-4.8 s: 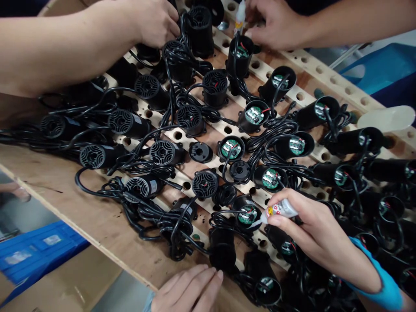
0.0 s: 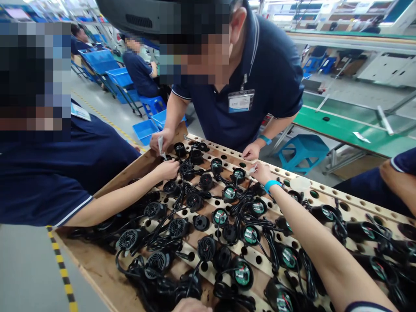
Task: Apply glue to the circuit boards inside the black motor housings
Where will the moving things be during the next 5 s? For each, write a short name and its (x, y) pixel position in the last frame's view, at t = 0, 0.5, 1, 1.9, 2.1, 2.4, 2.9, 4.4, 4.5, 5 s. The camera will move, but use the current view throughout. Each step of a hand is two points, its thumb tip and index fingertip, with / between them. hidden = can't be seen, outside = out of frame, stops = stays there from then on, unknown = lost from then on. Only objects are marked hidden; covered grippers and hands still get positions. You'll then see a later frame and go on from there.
black round vented cap: hidden hidden hidden (276, 296) (271, 285) (263, 280) (262, 272) (247, 275) stops
right hand: (248, 168)/(252, 169) (256, 178)/(259, 168) (267, 245)/(258, 238) (278, 311)/(272, 278) (274, 300)/(265, 270) (267, 293)/(255, 265) (269, 284)/(252, 262) (260, 269)/(240, 279) (260, 271)/(241, 280) (256, 270)/(239, 280)

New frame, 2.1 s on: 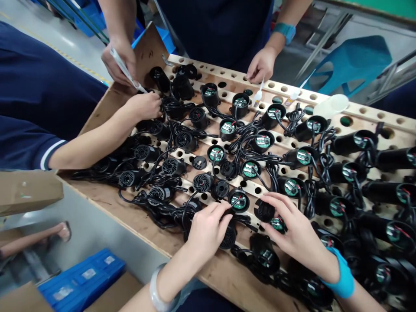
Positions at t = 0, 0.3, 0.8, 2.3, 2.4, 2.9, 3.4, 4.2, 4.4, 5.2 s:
black round vented cap: (265, 211) (257, 207) (256, 201) (240, 203) (241, 204) (240, 203) stops
left hand: (229, 214)/(232, 207) (228, 219)/(233, 214) (228, 219)/(232, 211) (236, 227)/(237, 218) (237, 227)/(238, 218) (236, 227)/(237, 218) (237, 230)/(237, 220) (236, 230)/(236, 221) (233, 221)/(235, 221) (235, 210)/(233, 203)
right hand: (266, 221)/(260, 199) (259, 216)/(249, 195) (262, 210)/(245, 193) (255, 198)/(233, 206) (255, 200)/(234, 207) (250, 199)/(231, 207) (247, 201)/(231, 206) (243, 204)/(229, 206) (243, 205)/(230, 207) (247, 206)/(229, 208)

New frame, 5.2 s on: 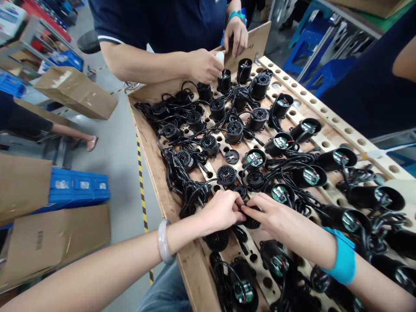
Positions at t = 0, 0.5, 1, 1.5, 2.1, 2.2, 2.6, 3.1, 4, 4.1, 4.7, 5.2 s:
left hand: (244, 220)/(244, 212) (245, 220)/(246, 208) (255, 208)/(249, 206) (254, 206)/(250, 205) (251, 212)/(251, 209) (250, 212)/(250, 209) (248, 221)/(251, 207) (249, 218)/(252, 209) (257, 219)/(255, 210) (253, 220)/(253, 210) (248, 217)/(254, 210) (223, 150)/(238, 151)
right hand: (259, 224)/(240, 213) (253, 220)/(252, 201) (252, 218)/(253, 201) (253, 215)/(249, 201) (254, 217)/(250, 201) (252, 218)/(250, 200) (250, 224)/(249, 201) (249, 222)/(249, 199) (251, 220)/(249, 201) (250, 221)/(248, 201) (251, 218)/(251, 202) (262, 218)/(262, 205)

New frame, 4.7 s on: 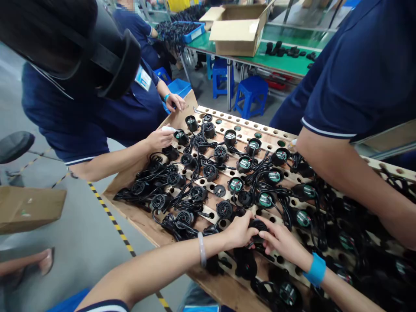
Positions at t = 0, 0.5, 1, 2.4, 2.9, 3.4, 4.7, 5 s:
left hand: (257, 233)/(258, 224) (212, 193)/(222, 186) (237, 215)/(242, 211) (257, 221)/(254, 220) (257, 222)/(254, 220) (257, 220)/(254, 220) (254, 239)/(260, 218) (254, 236)/(260, 221)
right hand: (260, 232)/(253, 218) (266, 229)/(261, 217) (264, 238)/(256, 224) (262, 225)/(253, 219) (262, 225)/(255, 218) (278, 242)/(263, 223) (281, 245)/(267, 234) (282, 251)/(268, 239)

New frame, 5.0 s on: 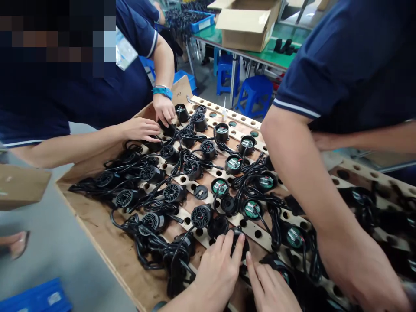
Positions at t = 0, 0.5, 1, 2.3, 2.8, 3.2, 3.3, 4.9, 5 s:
translucent white squeeze bottle: (332, 159) (332, 159) (332, 159) hidden hidden hidden hidden (372, 194) (338, 252)
left hand: (231, 253)/(242, 234) (233, 253)/(242, 236) (239, 256)/(236, 237) (203, 233)/(208, 216) (202, 229)/(207, 212) (198, 229)/(207, 213) (195, 224)/(206, 212) (219, 272)/(226, 258) (230, 279)/(237, 258)
right hand: (263, 280)/(248, 259) (263, 275)/(249, 248) (263, 265)/(247, 243) unknown

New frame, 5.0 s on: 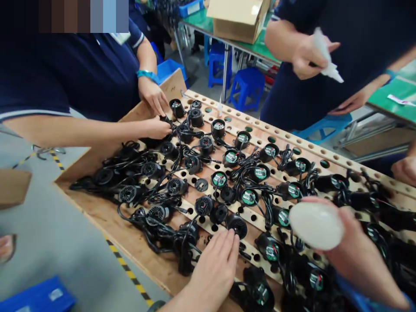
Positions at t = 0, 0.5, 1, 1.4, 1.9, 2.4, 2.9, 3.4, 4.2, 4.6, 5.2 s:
translucent white squeeze bottle: (316, 224) (254, 232) (250, 225) (261, 239) (272, 243) (263, 243) (265, 243) (242, 230) (240, 224) (239, 221) (248, 229)
left hand: (233, 254)/(237, 237) (238, 257)/(241, 236) (241, 261)/(241, 239) (240, 261)/(241, 236) (239, 260)/(241, 237) (239, 260)/(241, 236) (240, 261)/(240, 236) (219, 257)/(225, 244) stops
right hand: (335, 212)/(302, 195) (250, 240)/(252, 218) (243, 232)/(241, 211) (257, 243)/(258, 219) (260, 242)/(264, 220) (258, 248)/(257, 226) (257, 248)/(258, 226) (240, 236)/(232, 221) (235, 232)/(228, 215) (236, 232)/(230, 214) (235, 234)/(232, 214)

